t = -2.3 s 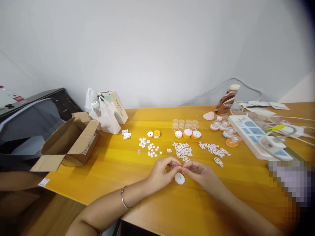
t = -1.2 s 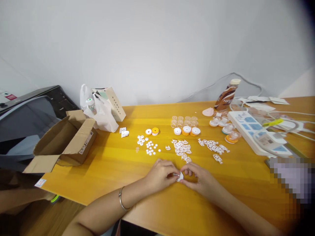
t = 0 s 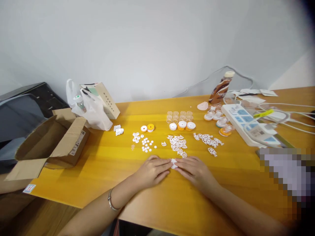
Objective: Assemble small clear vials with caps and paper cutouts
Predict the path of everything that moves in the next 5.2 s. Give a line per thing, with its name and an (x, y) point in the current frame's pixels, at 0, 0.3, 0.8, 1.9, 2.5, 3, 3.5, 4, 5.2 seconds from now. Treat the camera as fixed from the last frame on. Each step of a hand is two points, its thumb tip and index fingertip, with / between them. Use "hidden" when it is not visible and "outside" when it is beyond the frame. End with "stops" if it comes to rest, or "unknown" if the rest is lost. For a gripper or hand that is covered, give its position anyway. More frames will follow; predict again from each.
left hand: (168, 173)/(175, 164) (168, 172)/(175, 164) (167, 171)/(174, 164) (142, 146)/(145, 147) (145, 146)/(147, 147) (158, 155)/(160, 155) (169, 166)/(172, 166) (166, 169)/(172, 166) (173, 169)/(173, 166)

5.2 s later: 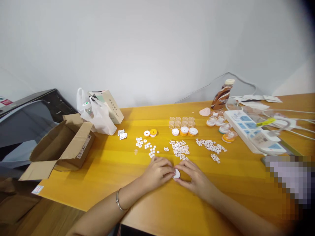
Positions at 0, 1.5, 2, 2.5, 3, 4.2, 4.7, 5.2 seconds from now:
white round plastic base: (177, 174) (179, 144) (179, 142) (180, 153) (179, 154) (175, 151) (206, 121) (205, 122)
left hand: (175, 175)/(176, 172) (153, 146)/(157, 145) (154, 144)/(157, 144) (168, 166)/(180, 162) (171, 167)/(181, 163) (178, 155)/(173, 146) (170, 134)/(170, 129) unknown
right hand: (177, 177)/(173, 171) (179, 151)/(181, 139) (181, 149)/(182, 137) (180, 162)/(182, 147) (178, 164)/(181, 150) (176, 159)/(178, 147) (206, 127)/(211, 116) (205, 129)/(210, 117)

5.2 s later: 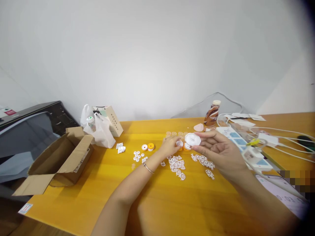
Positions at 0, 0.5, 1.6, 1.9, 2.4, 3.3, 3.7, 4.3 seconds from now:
white round plastic base: (192, 140) (190, 141) (188, 142) (186, 145) (182, 149) (180, 155) (178, 160) (179, 161)
orange round cap: hidden (179, 147) (180, 147) (164, 139) (169, 145) (174, 155) (173, 160) (173, 162)
right hand: (192, 146)/(196, 135) (190, 147)/(194, 136) (189, 149)/(192, 138) (186, 152)/(188, 141) (182, 155)/(184, 144) (177, 162)/(180, 151) (176, 166)/(179, 156) (177, 166)/(179, 154)

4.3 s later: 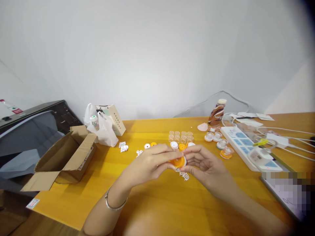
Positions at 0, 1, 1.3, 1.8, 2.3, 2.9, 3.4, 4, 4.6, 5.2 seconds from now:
orange round cap: (178, 162) (175, 159) (176, 159) (175, 186) (176, 188) stops
white printed paper cutout: hidden hidden hidden hidden hidden (215, 177) (216, 176) (180, 171) (179, 176) (177, 179)
small white printed paper cutout: (166, 164) (166, 164) (166, 164) (166, 164) (166, 164) (166, 164) (166, 164) (166, 165) (167, 166) (174, 177)
left hand: (175, 166)/(186, 154) (173, 166)/(184, 154) (175, 164)/(183, 152) (177, 193)/(178, 181) (177, 197)/(178, 179) (169, 209)/(171, 184) (169, 210)/(170, 185) (168, 165)/(168, 165) (167, 164)/(164, 159) (175, 178)/(179, 174)
right hand: (181, 167)/(184, 154) (177, 163)/(173, 154) (178, 161)/(175, 153) (178, 188)/(176, 187) (180, 190)/(179, 185) (215, 180)/(222, 177) (217, 180)/(218, 180) (177, 177)/(178, 173) (182, 178)/(182, 173) (180, 183)/(180, 180)

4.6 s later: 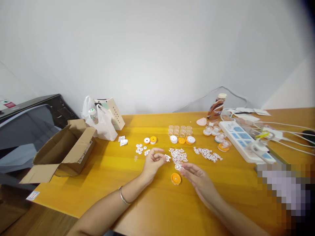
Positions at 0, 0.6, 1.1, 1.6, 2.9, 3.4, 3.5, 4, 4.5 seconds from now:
white printed paper cutout: (179, 168) (177, 170) (176, 172) (178, 168) (178, 168) (179, 168) (178, 168) (177, 166) (184, 160)
small white printed paper cutout: (167, 158) (174, 168) (174, 169) (176, 166) (177, 166) (177, 166) (177, 166) (176, 164) (184, 159)
left hand: (167, 157)/(164, 152) (175, 169)/(179, 165) (173, 170)/(180, 167) (177, 170)/(179, 163) (177, 165)/(176, 165) (175, 167)/(177, 162) (177, 170)/(177, 161) (175, 167)/(173, 158) (168, 155)/(173, 152)
right hand: (182, 169)/(182, 164) (180, 174)/(180, 171) (179, 174)/(179, 173) (180, 172)/(180, 171) (182, 171)/(181, 170) (182, 172)/(183, 171) (181, 173)/(183, 171) (178, 174)/(179, 166) (187, 164)/(187, 160)

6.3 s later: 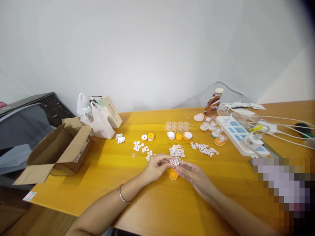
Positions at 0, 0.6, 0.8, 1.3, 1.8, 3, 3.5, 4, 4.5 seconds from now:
orange round cap: (173, 174) (173, 174) (173, 174) (173, 174) (173, 174) (173, 174) (173, 174) (173, 174) (171, 167)
white printed paper cutout: (176, 163) (174, 167) (174, 167) (175, 167) (175, 169) (174, 166) (174, 161) (167, 157) (170, 162)
small white printed paper cutout: (176, 162) (174, 166) (173, 166) (174, 166) (174, 168) (173, 164) (173, 161) (167, 156) (169, 160)
white printed paper cutout: (172, 162) (172, 164) (172, 165) (173, 165) (172, 167) (172, 163) (172, 160) (166, 154) (168, 160)
left hand: (174, 164)/(176, 158) (173, 167)/(176, 162) (172, 167)/(176, 163) (173, 168)/(177, 162) (172, 170)/(176, 165) (174, 166)/(175, 159) (174, 162)/(173, 159) (168, 156)/(169, 151) (170, 162)/(172, 160)
right hand: (178, 167)/(177, 162) (176, 172)/(174, 167) (176, 172)/(173, 168) (176, 170)/(173, 167) (176, 174)/(172, 171) (177, 168)/(175, 167) (173, 164)/(175, 168) (172, 179)/(172, 171) (171, 170)/(172, 158)

